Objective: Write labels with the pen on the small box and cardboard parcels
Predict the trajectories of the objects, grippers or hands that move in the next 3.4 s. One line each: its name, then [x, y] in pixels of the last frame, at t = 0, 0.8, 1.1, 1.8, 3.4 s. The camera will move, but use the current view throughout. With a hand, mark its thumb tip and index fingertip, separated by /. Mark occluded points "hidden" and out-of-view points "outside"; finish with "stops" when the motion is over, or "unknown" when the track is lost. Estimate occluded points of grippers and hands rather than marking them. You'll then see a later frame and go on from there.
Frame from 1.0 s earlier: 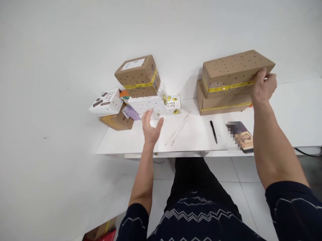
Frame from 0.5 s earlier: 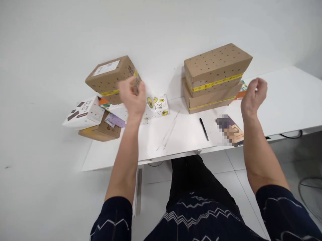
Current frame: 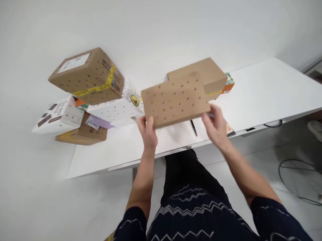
flat dotted cardboard parcel with yellow tape: [175, 102] [168, 129] [167, 128] [165, 123] [167, 128]
smartphone: [228, 129] [218, 124] [208, 158] [170, 156] [229, 120]
left hand: [150, 116]/[147, 117] [150, 143]/[147, 138] stops
right hand: [203, 115]/[204, 105] [215, 128]/[224, 119] [215, 151]/[197, 151] [177, 143]/[155, 155] [223, 126]/[231, 116]

